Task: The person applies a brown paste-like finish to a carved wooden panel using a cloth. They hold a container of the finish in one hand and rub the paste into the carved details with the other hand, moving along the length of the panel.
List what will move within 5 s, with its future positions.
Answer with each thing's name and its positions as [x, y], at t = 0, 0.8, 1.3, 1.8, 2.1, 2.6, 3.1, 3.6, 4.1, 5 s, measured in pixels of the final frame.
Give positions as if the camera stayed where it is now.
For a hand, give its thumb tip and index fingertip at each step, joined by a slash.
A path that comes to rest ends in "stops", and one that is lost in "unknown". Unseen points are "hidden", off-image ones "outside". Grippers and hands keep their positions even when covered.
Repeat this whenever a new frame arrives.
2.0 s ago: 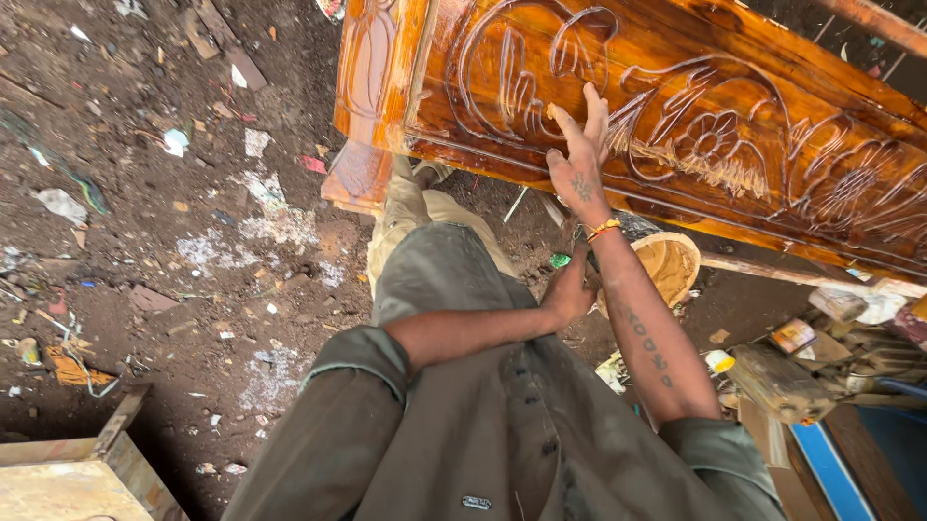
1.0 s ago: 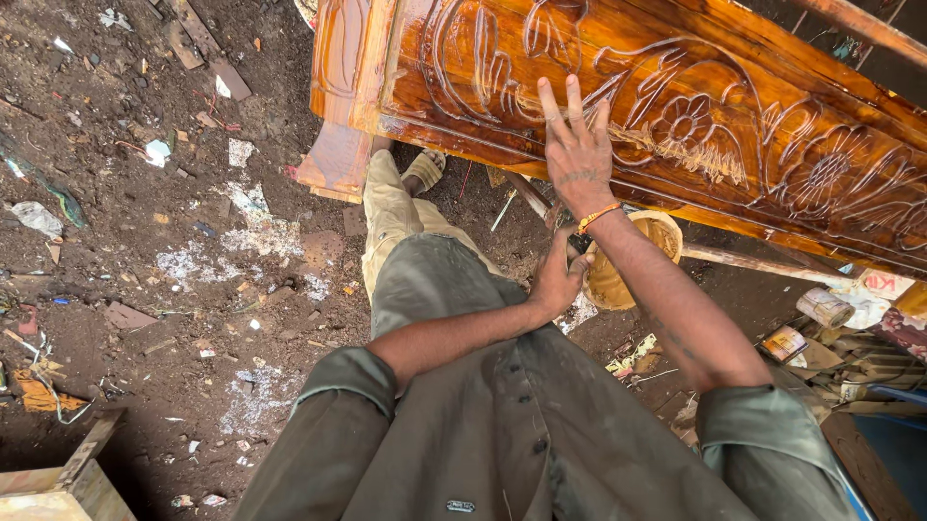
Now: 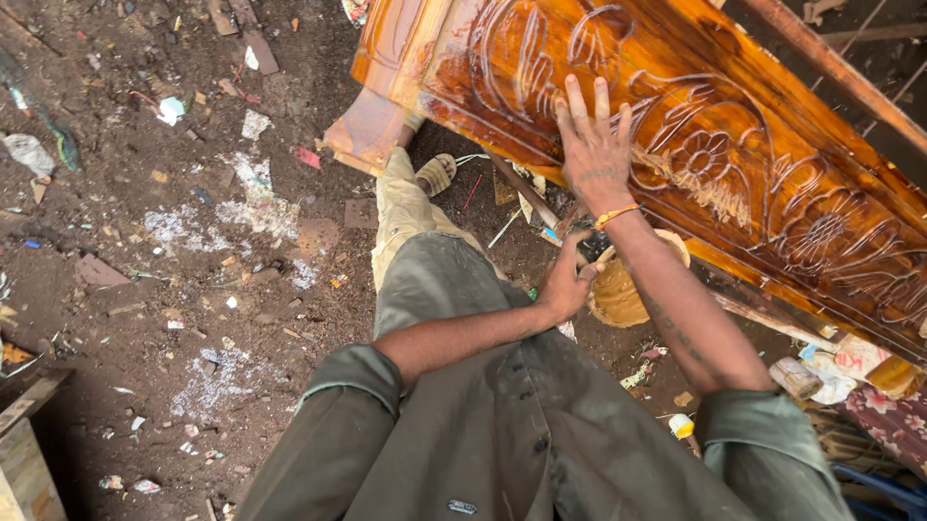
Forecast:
black tub of brown paste: [627, 279] [646, 265] [659, 268] [661, 272] [660, 266] [660, 269] [658, 272] [659, 266] [646, 273] [621, 269]
left hand: [600, 266]/[587, 232] [605, 278]/[601, 239] [614, 291]/[612, 277] [619, 291]/[613, 286] [615, 287]/[611, 264] [614, 296]/[607, 274] [606, 292]/[599, 247] [610, 292]/[604, 266] [613, 285]/[598, 238] [622, 279]/[602, 240]
right hand: [575, 121]/[558, 90] [521, 98]/[521, 43] [523, 127]/[533, 97] [518, 120]/[536, 88] [548, 110]/[543, 87] [528, 111]/[524, 68] [551, 119]/[536, 91] [527, 105]/[527, 87] [553, 115]/[526, 91] [554, 106]/[520, 88]

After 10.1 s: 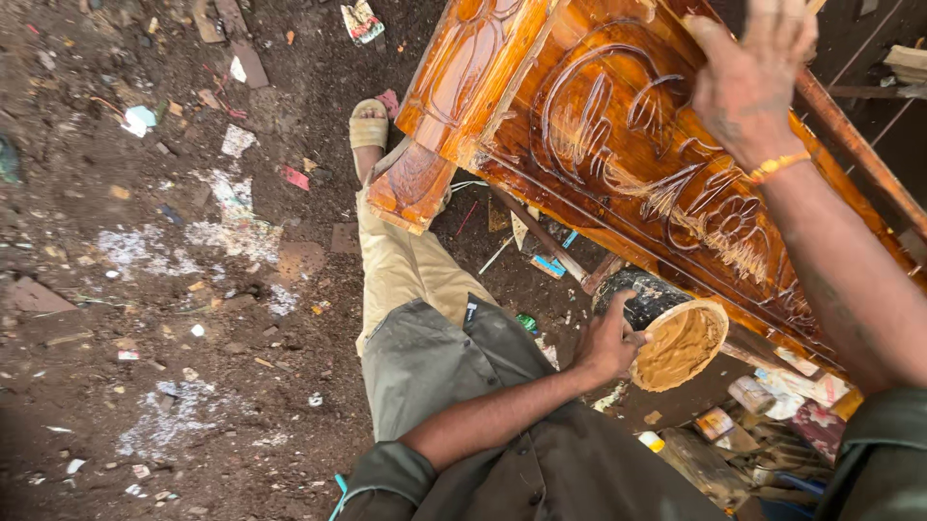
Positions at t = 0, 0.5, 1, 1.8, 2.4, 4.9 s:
black tub of brown paste: [665, 330] [640, 325] [631, 318] [650, 324] [647, 342] [661, 338]
left hand: [649, 335]/[631, 291] [608, 315]/[596, 294] [592, 308]/[576, 287] [600, 303]/[602, 277] [607, 367]/[606, 345] [644, 354]/[634, 314]
right hand: [728, 66]/[701, 23] [639, 390]/[651, 353] [590, 392]/[608, 350] [664, 341]/[665, 295] outside unknown

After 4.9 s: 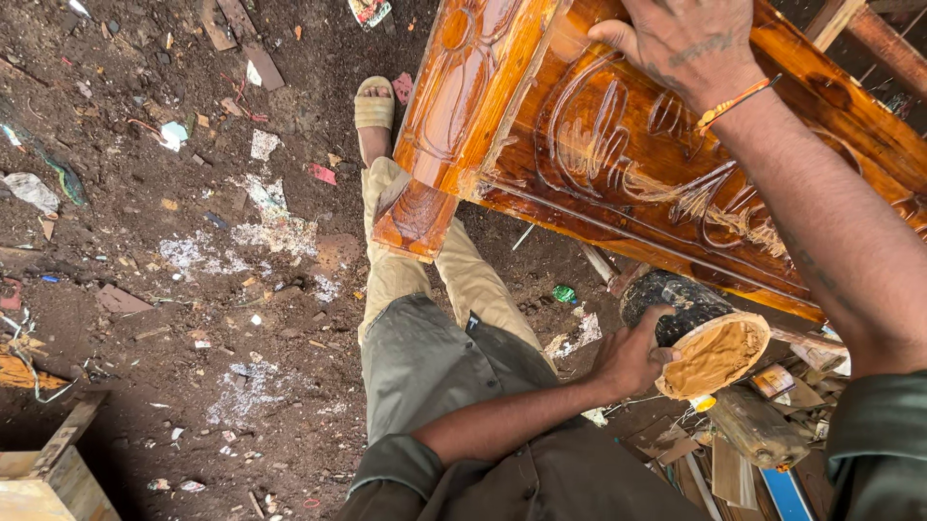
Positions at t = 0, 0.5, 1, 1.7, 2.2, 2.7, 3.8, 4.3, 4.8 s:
black tub of brown paste: [698, 337] [700, 336] [700, 337] [681, 331] [671, 327] [650, 306] [656, 306] stops
left hand: [679, 355]/[669, 311] [681, 351]/[668, 303] [679, 350]/[666, 303] [650, 337]/[645, 296] [621, 311]/[617, 274] [605, 296]/[595, 261] [612, 294]/[599, 253] [615, 295]/[600, 253] [619, 281]/[613, 242]

